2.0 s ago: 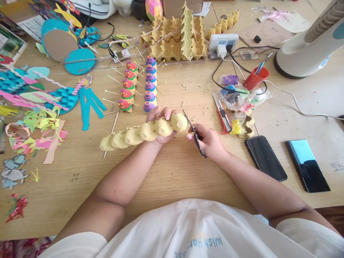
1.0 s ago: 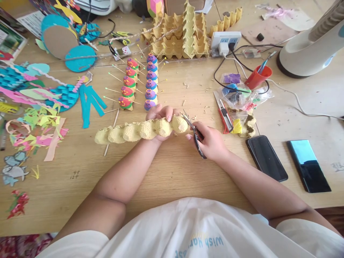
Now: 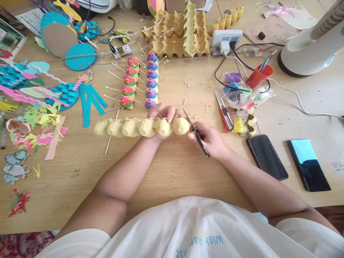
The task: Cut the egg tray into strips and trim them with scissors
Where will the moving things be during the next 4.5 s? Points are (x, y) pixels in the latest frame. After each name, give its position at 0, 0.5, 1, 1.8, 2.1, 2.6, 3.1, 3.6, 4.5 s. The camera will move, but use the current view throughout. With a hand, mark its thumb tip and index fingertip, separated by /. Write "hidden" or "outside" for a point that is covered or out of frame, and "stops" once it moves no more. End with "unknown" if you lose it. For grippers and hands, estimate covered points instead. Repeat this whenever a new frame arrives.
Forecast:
yellow six-cup egg tray strip: (142, 128) (141, 127) (139, 126) (144, 126) (144, 126) (146, 126) (144, 123) (166, 64) (196, 83)
black-handled scissors: (196, 133) (193, 134) (193, 134) (197, 137) (197, 136) (203, 125) (205, 123) (218, 120) (218, 114)
left hand: (158, 96)/(163, 116) (157, 94)/(160, 117) (156, 92)/(159, 119) (157, 97)/(159, 119) (154, 92)/(160, 120) (162, 93)/(167, 121) (171, 97)/(175, 125) (180, 106)/(183, 105) (189, 114)/(193, 113)
right hand: (184, 136)/(192, 136) (183, 139)/(190, 133) (184, 135)/(193, 137) (193, 139)/(190, 145) (192, 141)/(195, 144) (194, 127)/(196, 131) (191, 130)/(194, 124) (210, 114)/(210, 121) (200, 120)/(208, 113)

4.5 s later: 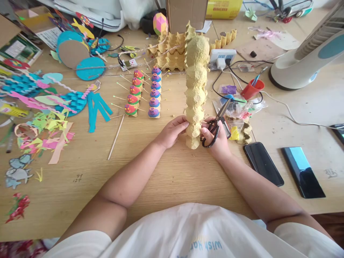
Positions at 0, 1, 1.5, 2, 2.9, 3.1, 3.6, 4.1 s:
yellow six-cup egg tray strip: (196, 95) (200, 97) (179, 86) (180, 86) (191, 82) (184, 79) (177, 79) (181, 86)
black-handled scissors: (216, 123) (217, 122) (209, 131) (206, 130) (213, 125) (211, 126) (199, 131) (195, 134)
left hand: (189, 122)/(193, 121) (197, 134)/(198, 118) (187, 118)/(185, 106) (186, 119)/(187, 107) (197, 131)/(194, 110) (194, 126)/(191, 112) (182, 117)/(183, 104) (177, 113)/(182, 104)
right hand: (200, 128)/(207, 122) (200, 126)/(208, 121) (193, 135)/(200, 125) (193, 135)/(199, 125) (197, 130)/(205, 123) (196, 131)/(205, 119) (190, 138)/(195, 126) (186, 142)/(190, 129)

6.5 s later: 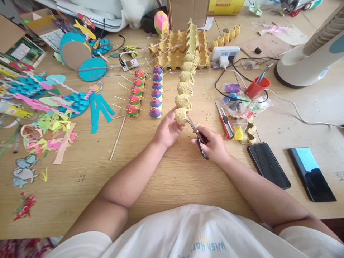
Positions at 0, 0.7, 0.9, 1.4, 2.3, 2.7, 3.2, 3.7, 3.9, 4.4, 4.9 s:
yellow six-cup egg tray strip: (185, 88) (186, 87) (186, 88) (185, 87) (187, 86) (183, 82) (189, 78) (172, 67) (169, 69) (163, 74) (141, 75)
black-handled scissors: (198, 135) (198, 136) (198, 137) (198, 137) (202, 129) (202, 129) (200, 132) (201, 130) (200, 130) (201, 130) (198, 132)
left hand: (175, 109)/(182, 103) (174, 107)/(182, 104) (174, 107)/(182, 105) (174, 108)/(182, 105) (178, 115)/(183, 106) (182, 118)/(184, 109) (185, 122)/(188, 108) (191, 126)/(186, 109) (191, 126)/(185, 109) (193, 128)/(185, 114) (179, 116)/(179, 108)
right hand: (189, 139)/(192, 133) (188, 142)/(191, 135) (188, 142)/(190, 136) (188, 141)/(192, 137) (196, 133)/(200, 123) (194, 136)/(198, 124) (193, 139)/(197, 125) (196, 137)/(198, 125) (197, 136)/(198, 125) (195, 136)/(198, 126) (194, 139)/(194, 130)

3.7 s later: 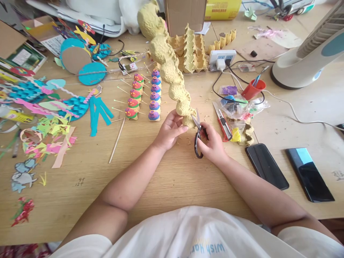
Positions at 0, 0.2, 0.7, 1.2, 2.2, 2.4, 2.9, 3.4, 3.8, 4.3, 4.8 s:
yellow six-cup egg tray strip: (169, 72) (167, 73) (160, 78) (140, 80) (148, 77) (149, 78) (151, 77) (151, 77) (150, 80) (159, 82) (195, 89)
black-handled scissors: (199, 132) (199, 132) (199, 132) (196, 134) (196, 137) (196, 137) (196, 137) (196, 136) (195, 135) (205, 133) (212, 126)
left hand: (189, 128)/(184, 112) (189, 128)/(183, 111) (191, 130)/(183, 116) (177, 118)/(177, 110) (183, 122)/(177, 117) (184, 122)/(177, 118) (184, 121)/(177, 118) (185, 121)/(178, 117) (182, 119)/(176, 117) (179, 117)/(177, 119) (196, 132)/(191, 128)
right hand: (195, 138)/(196, 127) (195, 138)/(196, 127) (194, 138)/(197, 128) (193, 141)/(193, 132) (188, 142)/(192, 136) (188, 141)/(192, 135) (186, 142)/(191, 136) (188, 140)/(192, 138) (187, 138)/(192, 137) (191, 138)/(198, 130) (195, 133)/(206, 124)

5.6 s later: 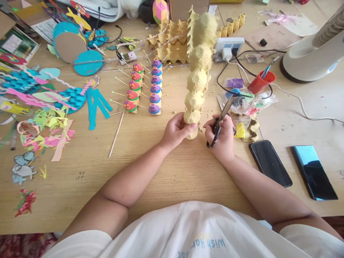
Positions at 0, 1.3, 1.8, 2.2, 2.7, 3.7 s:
yellow six-cup egg tray strip: (198, 80) (178, 60) (182, 55) (187, 60) stops
black-handled scissors: (219, 122) (197, 134) stops
left hand: (197, 124)/(191, 121) (179, 110)/(176, 97) (180, 112)/(176, 96) (188, 117)/(179, 97) (187, 117)/(178, 97) (185, 115)/(179, 97)
right hand: (204, 126)/(213, 118) (188, 138)/(193, 134) (188, 137)/(193, 132) (189, 136)/(194, 131) (189, 137)/(193, 132) (188, 135)/(195, 135)

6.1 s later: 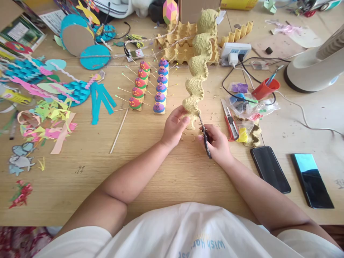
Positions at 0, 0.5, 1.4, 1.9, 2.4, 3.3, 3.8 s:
yellow six-cup egg tray strip: (199, 70) (196, 74) (190, 82) (191, 84) (184, 74) (213, 75) (216, 95)
black-handled scissors: (204, 133) (206, 132) (207, 131) (207, 131) (208, 130) (200, 138) (202, 139)
left hand: (187, 117)/(191, 107) (193, 122)/(193, 113) (193, 123)/(197, 112) (193, 122)/(197, 114) (190, 118)/(190, 110) (173, 108)/(179, 103) (173, 103)/(179, 110)
right hand: (196, 137)/(199, 131) (196, 136)/(201, 129) (197, 134)/(200, 128) (196, 135)/(200, 130) (198, 133)/(202, 129) (191, 142)/(195, 137) (192, 145)/(195, 141)

